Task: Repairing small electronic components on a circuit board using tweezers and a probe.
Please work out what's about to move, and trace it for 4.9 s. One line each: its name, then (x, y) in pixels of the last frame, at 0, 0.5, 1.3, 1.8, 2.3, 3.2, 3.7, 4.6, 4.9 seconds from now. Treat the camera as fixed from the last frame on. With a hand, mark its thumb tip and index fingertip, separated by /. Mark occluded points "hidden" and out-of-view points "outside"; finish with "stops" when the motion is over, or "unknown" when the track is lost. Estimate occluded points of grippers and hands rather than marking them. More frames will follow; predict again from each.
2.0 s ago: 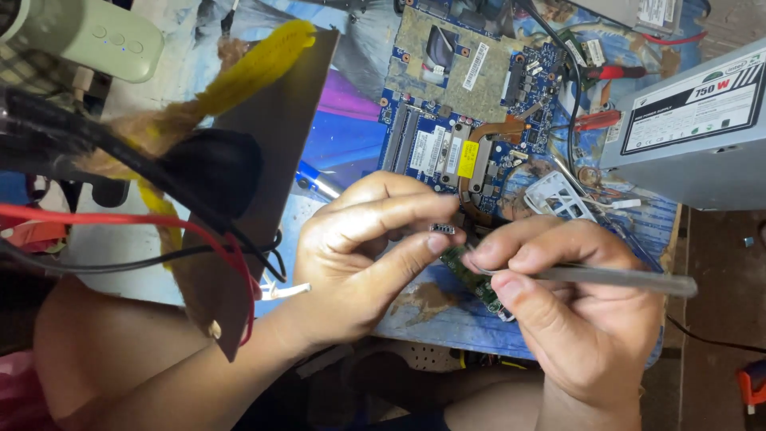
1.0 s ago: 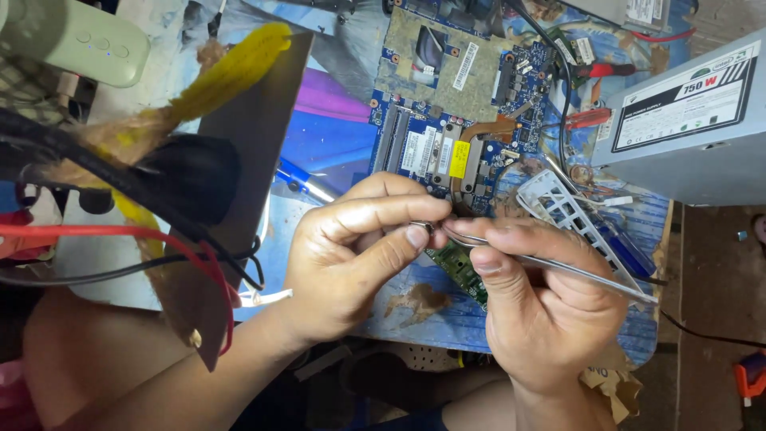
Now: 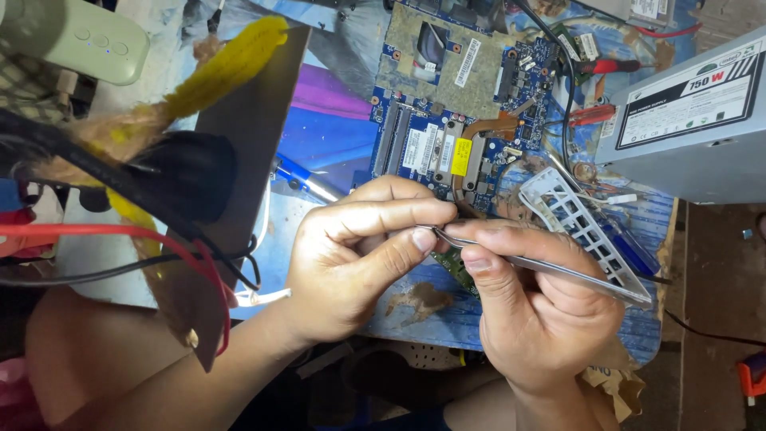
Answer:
curved metal tweezers: (539, 263) (540, 266) (538, 263) (545, 262) (548, 276) (553, 281) (554, 281) (545, 282) (546, 282)
right hand: (470, 250)/(485, 239) (477, 246)/(492, 241) (474, 245)/(490, 238) (487, 243)/(502, 236) (492, 250)/(505, 245) (493, 253)/(510, 248) (495, 254)/(507, 248) (480, 253)/(489, 246) (480, 251)/(486, 243)

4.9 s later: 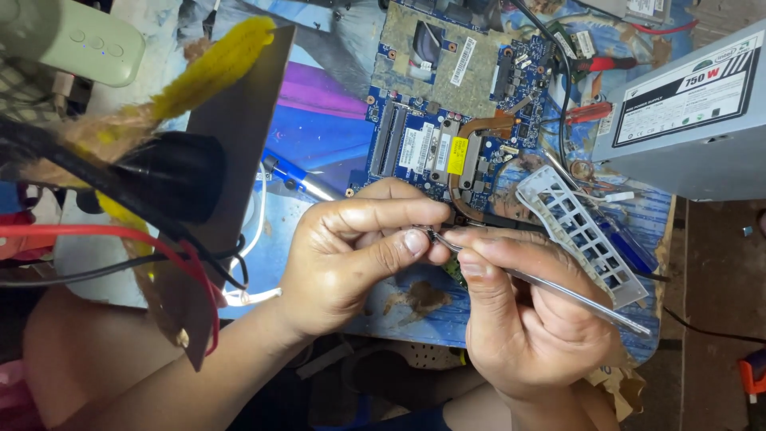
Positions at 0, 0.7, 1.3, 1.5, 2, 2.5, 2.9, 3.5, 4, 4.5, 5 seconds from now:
curved metal tweezers: (541, 281) (541, 272) (542, 272) (540, 272) (538, 274) (538, 274) (536, 276) (535, 276) (532, 277) (533, 277) (601, 267)
right hand: (476, 251)/(482, 243) (474, 248)/(480, 240) (477, 249)/(483, 238) (476, 245)/(480, 241) (474, 244)/(474, 238) (472, 247)/(474, 241) (470, 246)/(471, 240) (467, 246)/(470, 240) (465, 248)/(467, 243) (465, 250)/(468, 242) (517, 261)/(524, 242)

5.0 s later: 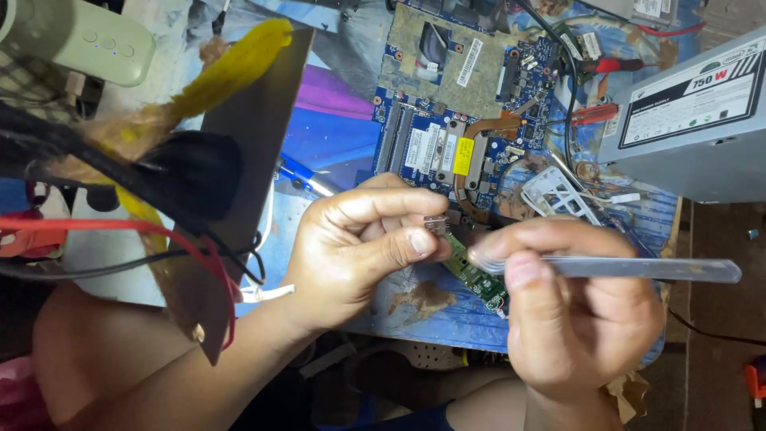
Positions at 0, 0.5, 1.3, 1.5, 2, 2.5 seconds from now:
curved metal tweezers: (608, 267) (538, 263) (542, 262) (528, 289) (557, 283) (553, 261)
small metal connector: (436, 224) (447, 245) (448, 244) (448, 246) (433, 226) (440, 227)
left hand: (432, 240)/(439, 204) (447, 255)/(451, 218) (444, 258)/(448, 227) (439, 250)/(441, 230) (426, 225)/(436, 212) (432, 229)/(451, 210)
right hand: (525, 261)/(531, 241) (458, 258)/(469, 231) (462, 258)/(473, 228) (452, 257)/(461, 237) (468, 248)/(487, 238) (469, 245)/(494, 228)

